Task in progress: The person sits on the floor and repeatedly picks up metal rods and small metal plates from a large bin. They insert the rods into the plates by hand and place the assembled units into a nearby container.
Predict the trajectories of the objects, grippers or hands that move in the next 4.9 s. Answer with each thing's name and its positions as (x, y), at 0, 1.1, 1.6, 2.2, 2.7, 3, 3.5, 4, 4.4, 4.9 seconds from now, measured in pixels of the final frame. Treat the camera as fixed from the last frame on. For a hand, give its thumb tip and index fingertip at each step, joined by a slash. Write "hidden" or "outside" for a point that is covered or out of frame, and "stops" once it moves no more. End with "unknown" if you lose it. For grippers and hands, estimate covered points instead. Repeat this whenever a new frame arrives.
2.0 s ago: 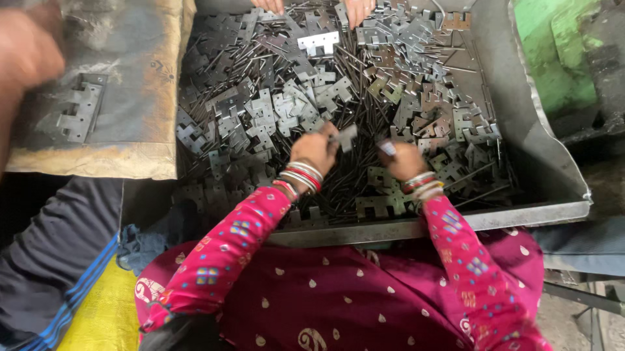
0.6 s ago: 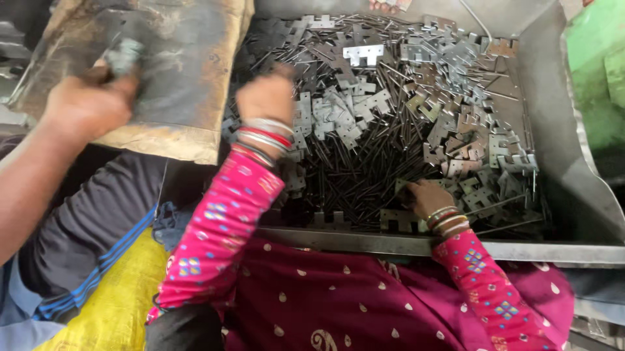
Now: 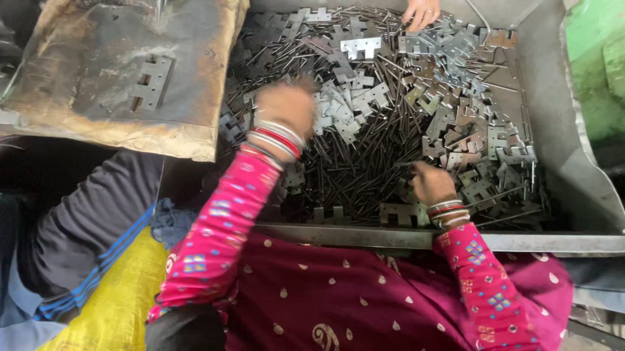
grey hinge plate: hidden (366, 121) (390, 160) (210, 53) (153, 85) (153, 85) hidden hidden hidden hidden
dark hinge plate: hidden (365, 174) (417, 181) (288, 130) (166, 82) (166, 82) hidden hidden hidden hidden
rusty brown hinge plate: hidden hidden hidden hidden hidden (471, 175) (347, 179) (394, 149) (400, 175) (294, 134)
grey hinge plate: hidden hidden hidden hidden hidden hidden (334, 108) (319, 96) (393, 166) (277, 132)
left hand: (296, 115)/(292, 116) (370, 129)/(368, 106) (406, 179)/(395, 153) (213, 73)/(214, 78) (289, 107)/(280, 107) (307, 174)/(300, 168) (335, 136)/(331, 107) (315, 57)/(328, 78) (402, 180)/(390, 159) (232, 64)/(231, 68)
right hand: (419, 177)/(415, 166) (377, 177)/(374, 178) (422, 169)/(406, 168) (402, 203)/(409, 186) (396, 191)/(405, 165) (492, 159)/(465, 153) (336, 190)/(341, 181) (374, 154)/(374, 155) (411, 155)/(384, 159) (429, 182)/(449, 180)

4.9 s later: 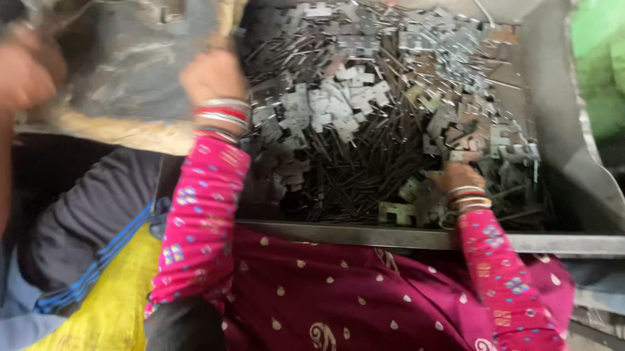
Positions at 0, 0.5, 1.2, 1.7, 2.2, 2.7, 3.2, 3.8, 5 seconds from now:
rusty brown hinge plate: (285, 130) (146, 80) (146, 80) (146, 80) (146, 80) (146, 80) hidden hidden hidden
grey hinge plate: (268, 128) (123, 88) (123, 88) (123, 88) (123, 88) (123, 88) hidden hidden hidden
silver hinge plate: hidden hidden hidden (355, 139) (360, 112) (384, 154) (131, 60) hidden hidden
notched metal hinge plate: hidden hidden hidden (474, 153) (443, 149) (387, 171) hidden hidden hidden
left hand: (222, 59)/(221, 62) (266, 80)/(260, 83) (310, 166)/(307, 162) (340, 128)/(344, 113) (347, 125)/(357, 105) (378, 169)/(375, 150) (128, 77)/(111, 55) (314, 155)/(310, 153) (338, 123)/(336, 120)
right hand: (428, 175)/(448, 173) (436, 179)/(451, 169) (424, 175)/(432, 155) (455, 147)/(459, 141) (413, 150)/(418, 147) (393, 156)/(373, 155) (379, 209)/(382, 191) (411, 189)/(417, 176) (382, 158)/(386, 153)

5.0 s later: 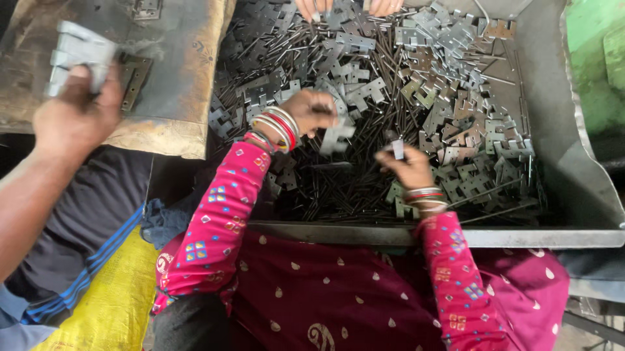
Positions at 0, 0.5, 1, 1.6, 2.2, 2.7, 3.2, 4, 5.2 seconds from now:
silver hinge plate: (335, 129) (358, 100) (376, 160) (251, 67) (140, 87) stops
dark hinge plate: (395, 149) (410, 171) (366, 177) hidden hidden hidden hidden hidden hidden
rusty brown hinge plate: hidden hidden hidden hidden hidden (464, 178) (357, 187) (393, 183) hidden
grey hinge plate: hidden hidden hidden hidden hidden hidden (354, 118) (391, 177) (148, 86)
left hand: (336, 123)/(334, 120) (340, 107)/(340, 97) (364, 158)/(364, 148) (254, 84)/(256, 87) (271, 87)/(270, 82) (351, 169)/(351, 164) (352, 131)/(352, 116) (392, 192)/(382, 166) (315, 138)/(306, 139)
right hand: (380, 158)/(383, 153) (409, 165)/(397, 159) (386, 188)/(393, 176) (383, 198)/(394, 180) (404, 176)/(409, 167) (473, 176)/(457, 159) (370, 191)/(368, 190) (404, 161)/(382, 166) (450, 176)/(452, 152)

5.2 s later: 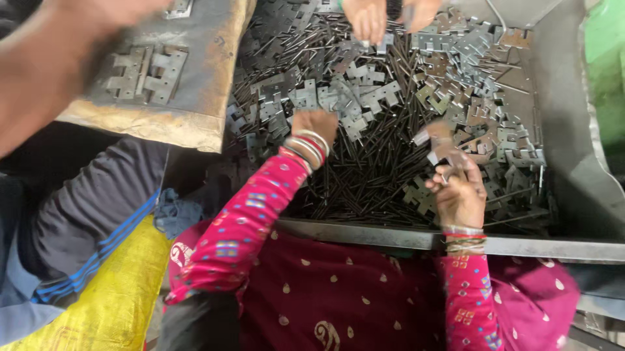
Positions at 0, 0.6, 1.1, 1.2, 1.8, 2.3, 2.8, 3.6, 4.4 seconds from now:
dark hinge plate: (441, 146) (359, 174) (413, 177) (423, 178) hidden hidden hidden hidden hidden
silver hinge plate: hidden (298, 105) (371, 89) (376, 87) (370, 114) (149, 46) (135, 57) (111, 75) (111, 75)
grey hinge plate: hidden hidden hidden hidden hidden hidden hidden (350, 117) (395, 172)
rusty brown hinge plate: hidden hidden hidden hidden hidden hidden (415, 181) (339, 180) (401, 181)
left hand: (322, 135)/(313, 135) (319, 144)/(309, 121) (345, 97)/(353, 78) (353, 104)/(358, 86) (355, 131)/(349, 126) (157, 61)/(141, 49) (319, 129)/(319, 126) (360, 99)/(342, 94) (403, 187)/(383, 159)
right hand: (457, 176)/(459, 154) (360, 188)/(369, 184) (419, 152)/(411, 156) (444, 151)/(431, 155) (406, 164)/(405, 162) (401, 199)/(416, 186) (419, 189)/(419, 181) (333, 186)/(341, 180) (408, 158)/(382, 164)

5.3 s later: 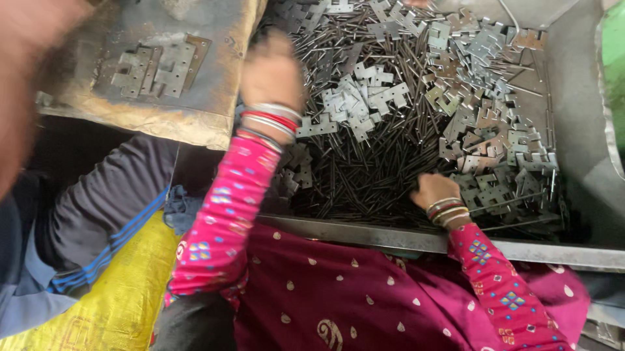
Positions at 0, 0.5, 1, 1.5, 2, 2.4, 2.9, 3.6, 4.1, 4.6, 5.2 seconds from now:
silver hinge plate: (316, 126) (342, 129) (371, 133) (376, 123) (381, 114) (397, 151) (181, 47) (176, 75) stops
notched metal hinge plate: hidden (486, 179) (414, 168) (360, 194) (436, 178) (398, 173) hidden hidden hidden hidden hidden
silver hinge plate: hidden hidden hidden hidden hidden hidden hidden hidden (324, 107) (340, 71) (381, 140)
notched metal hinge plate: hidden hidden hidden hidden hidden hidden hidden (477, 177) (367, 149) (411, 145) (375, 155)
left hand: (284, 68)/(271, 37) (324, 125)/(322, 117) (370, 113)/(368, 104) (374, 112)/(372, 118) (378, 104)/(380, 106) (385, 165)/(383, 154) (193, 74)/(170, 55) (313, 154)/(308, 146) (315, 122)/(311, 118) (326, 90)/(334, 67) (372, 150)/(374, 139)
right hand: (414, 193)/(425, 187) (507, 179)/(503, 178) (403, 179)/(399, 173) (374, 200)/(370, 194) (435, 172)/(419, 169) (413, 169)/(401, 160) (457, 188)/(465, 175) (511, 172)/(505, 165) (353, 152)/(357, 148) (395, 137)/(394, 136) (399, 158)/(398, 151)

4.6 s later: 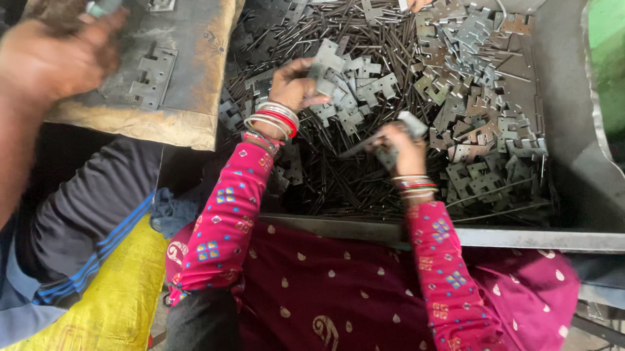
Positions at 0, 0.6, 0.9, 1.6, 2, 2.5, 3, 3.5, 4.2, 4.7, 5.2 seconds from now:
silver hinge plate: (326, 66) (373, 133) (376, 127) (147, 46) (161, 82) hidden hidden hidden hidden hidden hidden
notched metal hinge plate: (402, 137) (367, 149) (371, 139) hidden hidden hidden hidden hidden hidden hidden hidden
dark hinge plate: hidden hidden hidden (422, 150) (400, 145) (427, 157) (330, 145) (412, 164) hidden hidden hidden
silver hinge plate: hidden hidden hidden hidden hidden hidden (322, 105) (341, 106) (241, 49) (163, 78) hidden
left hand: (314, 86)/(320, 62) (364, 144)/(365, 132) (360, 136)/(369, 130) (136, 60)/(129, 48) (274, 72)/(266, 74) (298, 148)/(294, 146) (314, 110)/(310, 97) (337, 89)/(343, 94) (238, 65)/(235, 58) (304, 94)/(300, 88) (312, 152)/(303, 151)
right hand: (386, 130)/(385, 129) (391, 150)/(390, 144) (430, 152)/(441, 139) (427, 152)/(422, 147) (423, 157)/(422, 149) (420, 152)/(409, 152) (334, 153)/(340, 145) (419, 138)/(409, 137) (443, 154)/(464, 149) (454, 155)/(477, 130) (479, 164)/(472, 152)

